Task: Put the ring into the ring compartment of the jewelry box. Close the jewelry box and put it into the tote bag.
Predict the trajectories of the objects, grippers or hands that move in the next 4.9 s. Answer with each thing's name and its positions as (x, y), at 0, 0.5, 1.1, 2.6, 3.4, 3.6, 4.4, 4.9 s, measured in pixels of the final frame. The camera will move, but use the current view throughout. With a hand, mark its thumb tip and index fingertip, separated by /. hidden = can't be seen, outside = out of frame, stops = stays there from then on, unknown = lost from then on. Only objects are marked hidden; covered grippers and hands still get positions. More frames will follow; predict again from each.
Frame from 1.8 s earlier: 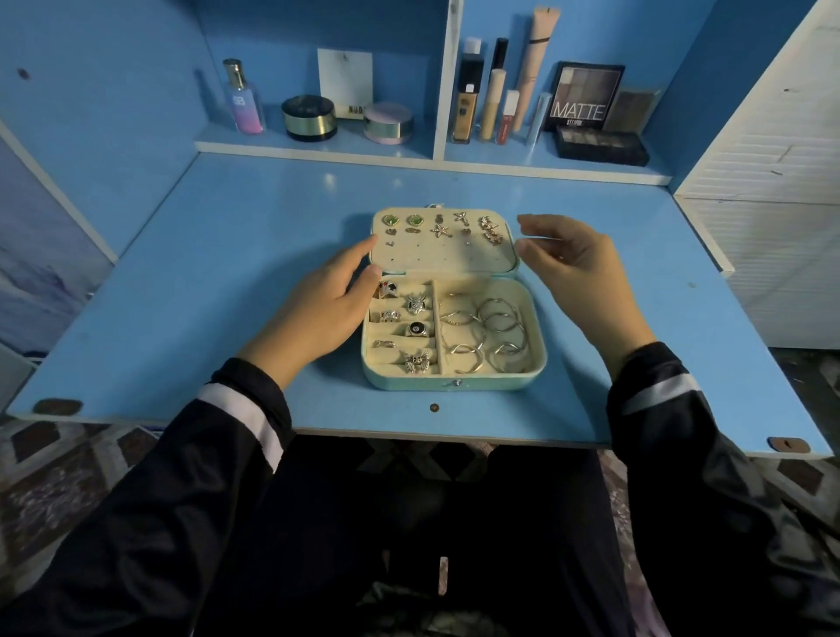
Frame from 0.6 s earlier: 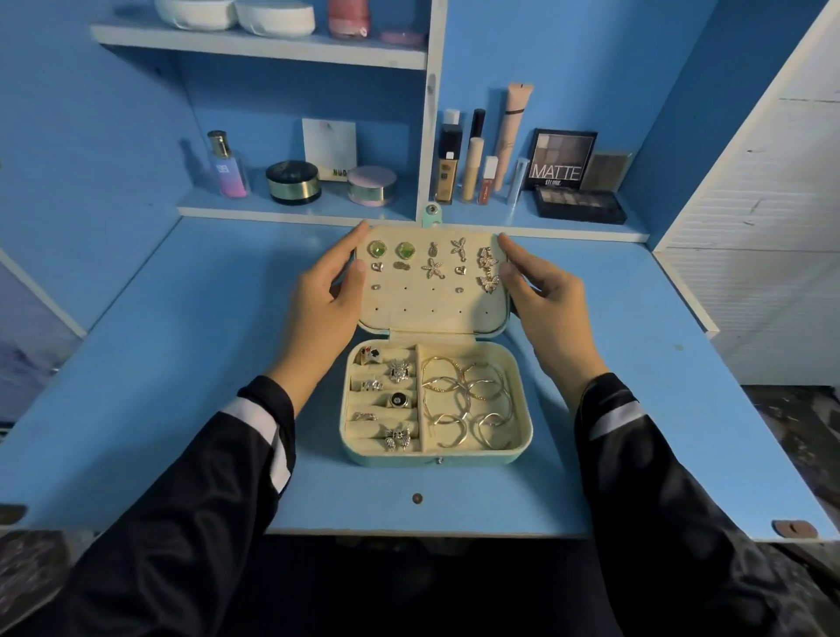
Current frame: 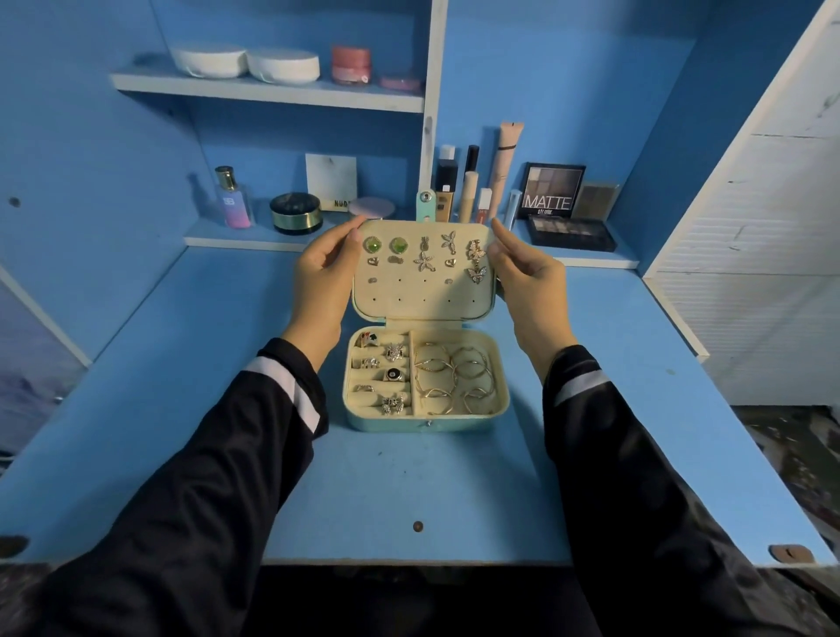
mint green jewelry box: (425, 341) (424, 339) (425, 352) (427, 373) (425, 296) stops
left hand: (359, 235)/(366, 215) (356, 236)/(360, 213) (353, 283)/(357, 258) (375, 424)/(363, 346) (382, 332)/(367, 275) (386, 334)/(369, 275) (394, 333)/(375, 285) (387, 307)/(374, 271)
right hand: (492, 249)/(490, 227) (495, 243)/(497, 224) (508, 290)/(509, 264) (500, 403)/(494, 350) (476, 330)/(478, 280) (469, 334)/(475, 282) (468, 333)/(474, 287) (432, 326)/(437, 295)

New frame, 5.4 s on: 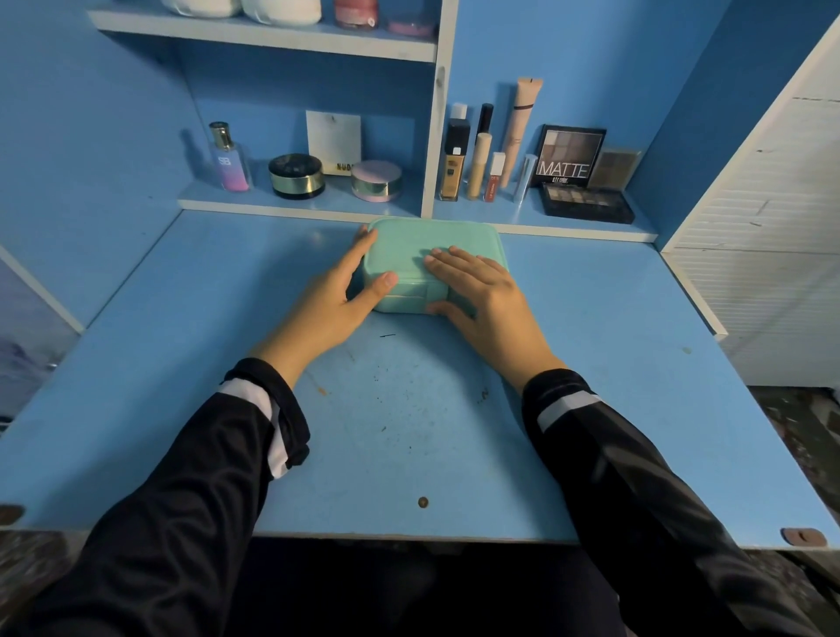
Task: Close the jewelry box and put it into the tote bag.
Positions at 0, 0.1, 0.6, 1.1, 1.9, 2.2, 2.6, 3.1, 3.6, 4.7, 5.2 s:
mint green jewelry box: (430, 264) (431, 263) (432, 267) (435, 270) (549, 267) (630, 259) (653, 257) (673, 272) stops
left hand: (391, 275)/(374, 227) (392, 275)/(374, 228) (396, 277)/(376, 232) (388, 269)/(369, 227) (465, 258)/(444, 231) (549, 255)/(510, 232) (576, 254)/(538, 233) (505, 191)/(498, 162) outside outside outside
right hand: (430, 302)/(432, 257) (430, 302)/(433, 258) (429, 300)/(432, 258) (455, 285)/(457, 251) (568, 263)/(562, 251) (629, 261)/(632, 243) (649, 263)/(649, 242) (643, 218)/(657, 195) outside outside outside

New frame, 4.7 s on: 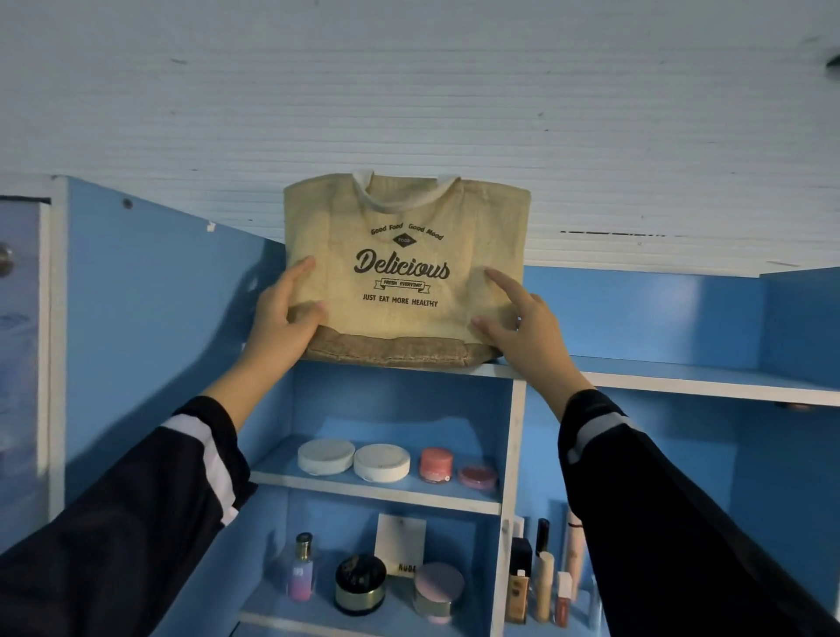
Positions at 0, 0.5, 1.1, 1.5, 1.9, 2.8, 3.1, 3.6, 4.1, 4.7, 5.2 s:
beige printed tote bag: (404, 272) (480, 278) (552, 387) (533, 608) outside outside outside outside outside outside outside
left hand: (320, 305)/(314, 255) (369, 284)/(347, 229) (388, 401)/(346, 302) (361, 585)/(356, 509) outside (303, 590)/(323, 543) (304, 613)/(314, 576) outside outside outside outside
right hand: (477, 313)/(488, 266) (575, 307)/(595, 248) (668, 428)/(717, 348) (656, 607)/(690, 523) outside outside/(648, 595) outside/(655, 628) outside outside outside outside

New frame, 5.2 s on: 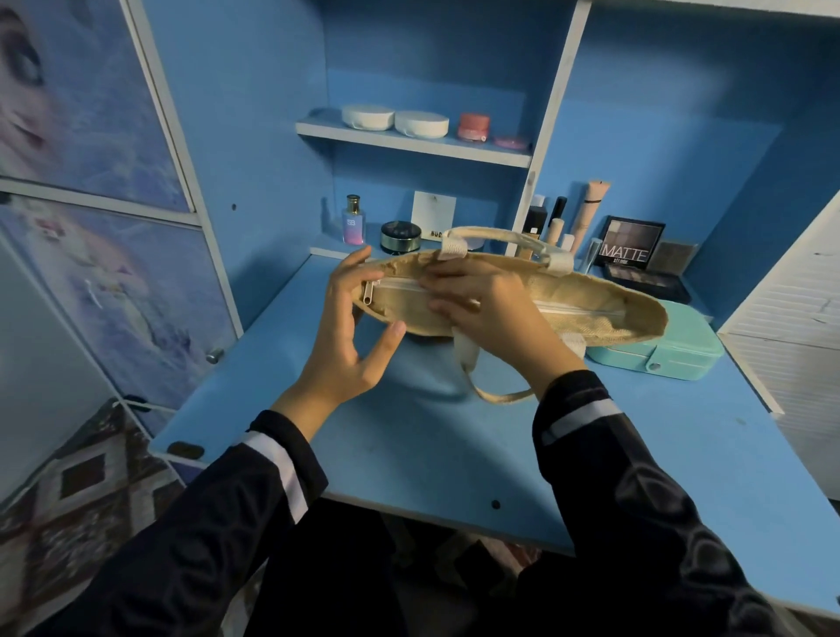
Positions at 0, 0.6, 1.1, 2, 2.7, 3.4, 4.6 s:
left hand: (405, 322)/(384, 274) (409, 299)/(377, 245) (394, 298)/(363, 243) (386, 300)/(357, 243) (391, 300)/(360, 243) (398, 303)/(364, 248) (391, 304)/(384, 261)
right hand: (435, 299)/(426, 280) (431, 290)/(423, 273) (402, 276)/(391, 265) (395, 291)/(374, 273) (397, 294)/(381, 283) (387, 290)/(377, 282) (446, 296)/(421, 291)

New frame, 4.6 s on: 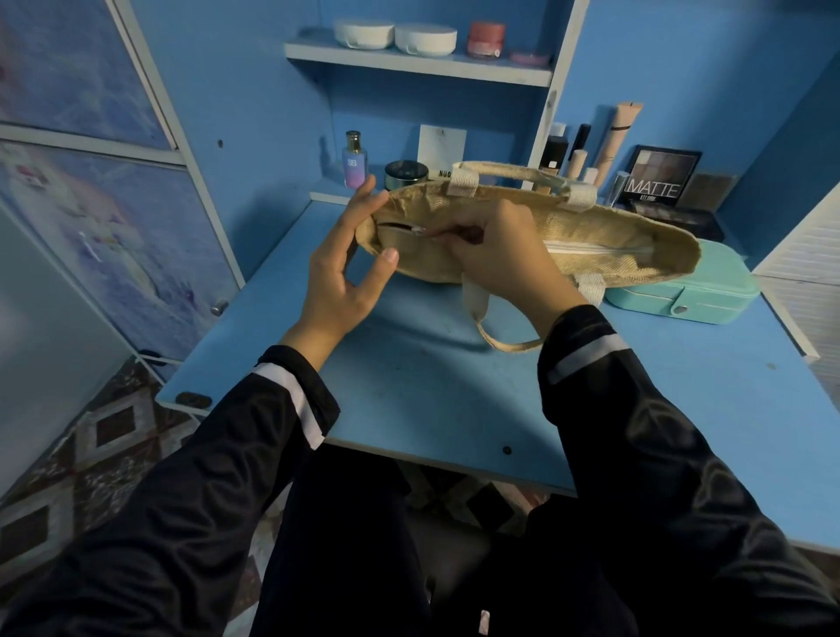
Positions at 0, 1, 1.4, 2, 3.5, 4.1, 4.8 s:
beige printed tote bag: (525, 240) (505, 237) (520, 242) (531, 250) (546, 248) (538, 249) (536, 247)
left hand: (395, 247)/(386, 198) (410, 247)/(394, 191) (421, 250)/(405, 191) (434, 264)/(424, 199) (450, 216)/(463, 174) (510, 204)/(538, 183) (502, 181)/(546, 172)
right hand: (455, 236)/(427, 231) (616, 251)/(594, 243) (658, 271)/(625, 253) (680, 269)/(652, 257) (516, 290)/(519, 264) (517, 294)/(514, 276) (489, 242)/(486, 252)

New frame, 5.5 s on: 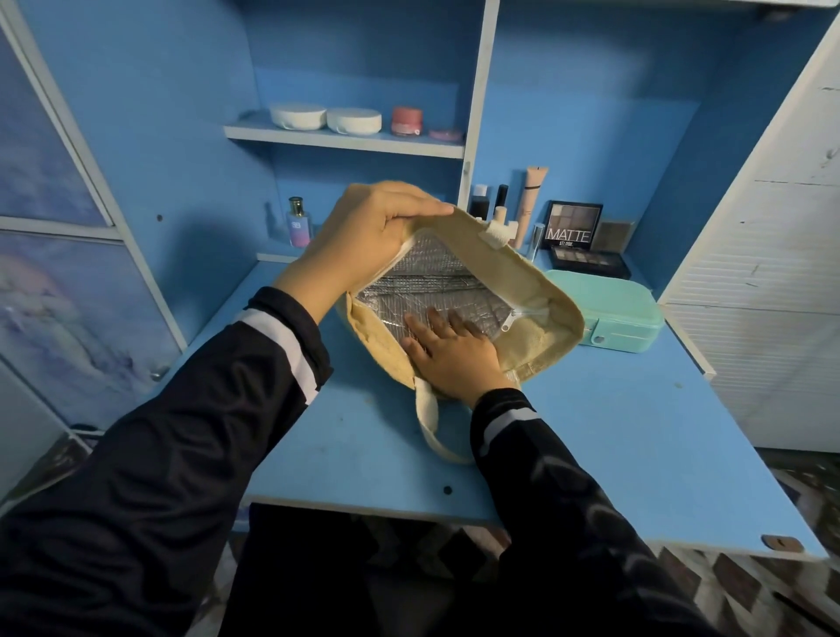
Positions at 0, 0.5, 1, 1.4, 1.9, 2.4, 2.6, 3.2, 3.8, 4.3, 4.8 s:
beige printed tote bag: (462, 299) (453, 300) (461, 300) (459, 309) (462, 319) (464, 319) (464, 319) (458, 331) (463, 334) (469, 331) (479, 333)
left hand: (405, 218)/(443, 204) (419, 230)/(450, 215) (421, 204)/(440, 190) (421, 227)/(451, 219) (441, 240)/(479, 230) (445, 234)/(481, 226) (447, 238)/(486, 229) (468, 258)/(502, 238) (479, 259)/(512, 246) (482, 265)/(516, 251) (491, 260)/(525, 249)
right hand: (406, 339)/(408, 311) (393, 315)/(397, 298) (389, 326)/(394, 303) (395, 318)/(395, 298) (456, 348)/(456, 318) (467, 366)/(463, 346) (467, 363)/(463, 347) (498, 359)/(491, 334) (612, 321)/(638, 291) (600, 329)/(624, 313) (601, 335)/(633, 301)

